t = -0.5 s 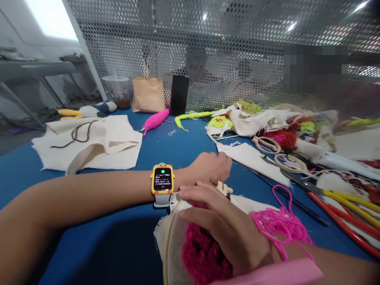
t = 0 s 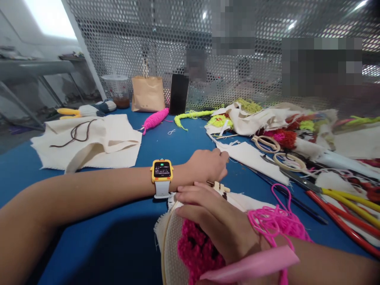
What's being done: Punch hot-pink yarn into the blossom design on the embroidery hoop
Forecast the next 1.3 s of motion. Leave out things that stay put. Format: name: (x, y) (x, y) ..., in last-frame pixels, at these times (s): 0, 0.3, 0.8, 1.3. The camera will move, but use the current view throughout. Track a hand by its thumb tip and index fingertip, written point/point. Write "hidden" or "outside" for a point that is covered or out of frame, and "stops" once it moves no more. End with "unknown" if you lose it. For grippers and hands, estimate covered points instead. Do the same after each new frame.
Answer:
pink punch needle: (252, 265) (248, 268) outside hidden
embroidery hoop with pink blossom design: (202, 247) (202, 247) (202, 247) (214, 257)
loose tangle of hot-pink yarn: (277, 223) (287, 232) outside hidden
left hand: (224, 167)/(221, 160) (223, 167)/(220, 159) (208, 166)/(202, 164) (215, 208)/(211, 214)
right hand: (187, 230)/(173, 214) (183, 247)/(174, 220) outside unknown

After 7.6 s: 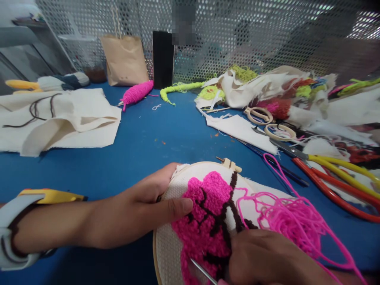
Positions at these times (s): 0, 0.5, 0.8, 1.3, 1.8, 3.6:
pink punch needle: (218, 282) outside outside outside outside (232, 225)
embroidery hoop with pink blossom design: (205, 230) (204, 232) (205, 230) (205, 231) (204, 229) (184, 194)
loose tangle of hot-pink yarn: (292, 222) (292, 222) (292, 222) (292, 222) (292, 222) (259, 184)
left hand: (199, 201)/(213, 188) (199, 199)/(210, 182) (199, 191)/(208, 176) (196, 193)/(211, 177) (196, 193)/(207, 168) (183, 170)/(179, 157)

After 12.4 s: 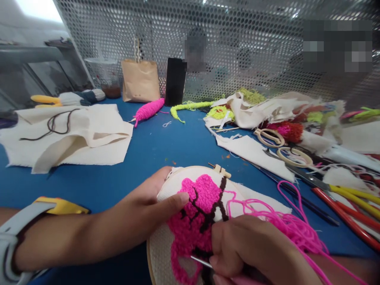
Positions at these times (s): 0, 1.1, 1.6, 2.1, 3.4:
pink punch needle: hidden (215, 273) (202, 268) (189, 263) hidden
left hand: (191, 194)/(192, 186) (195, 191)/(196, 175) (192, 184)/(194, 172) (192, 187)/(191, 169) (193, 185)/(189, 171)

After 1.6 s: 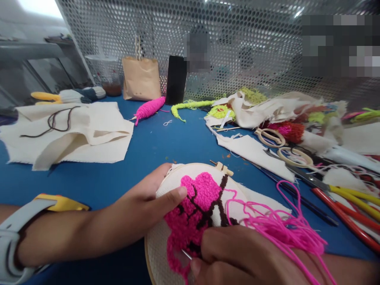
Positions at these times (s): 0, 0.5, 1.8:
pink punch needle: (202, 266) (189, 261) hidden

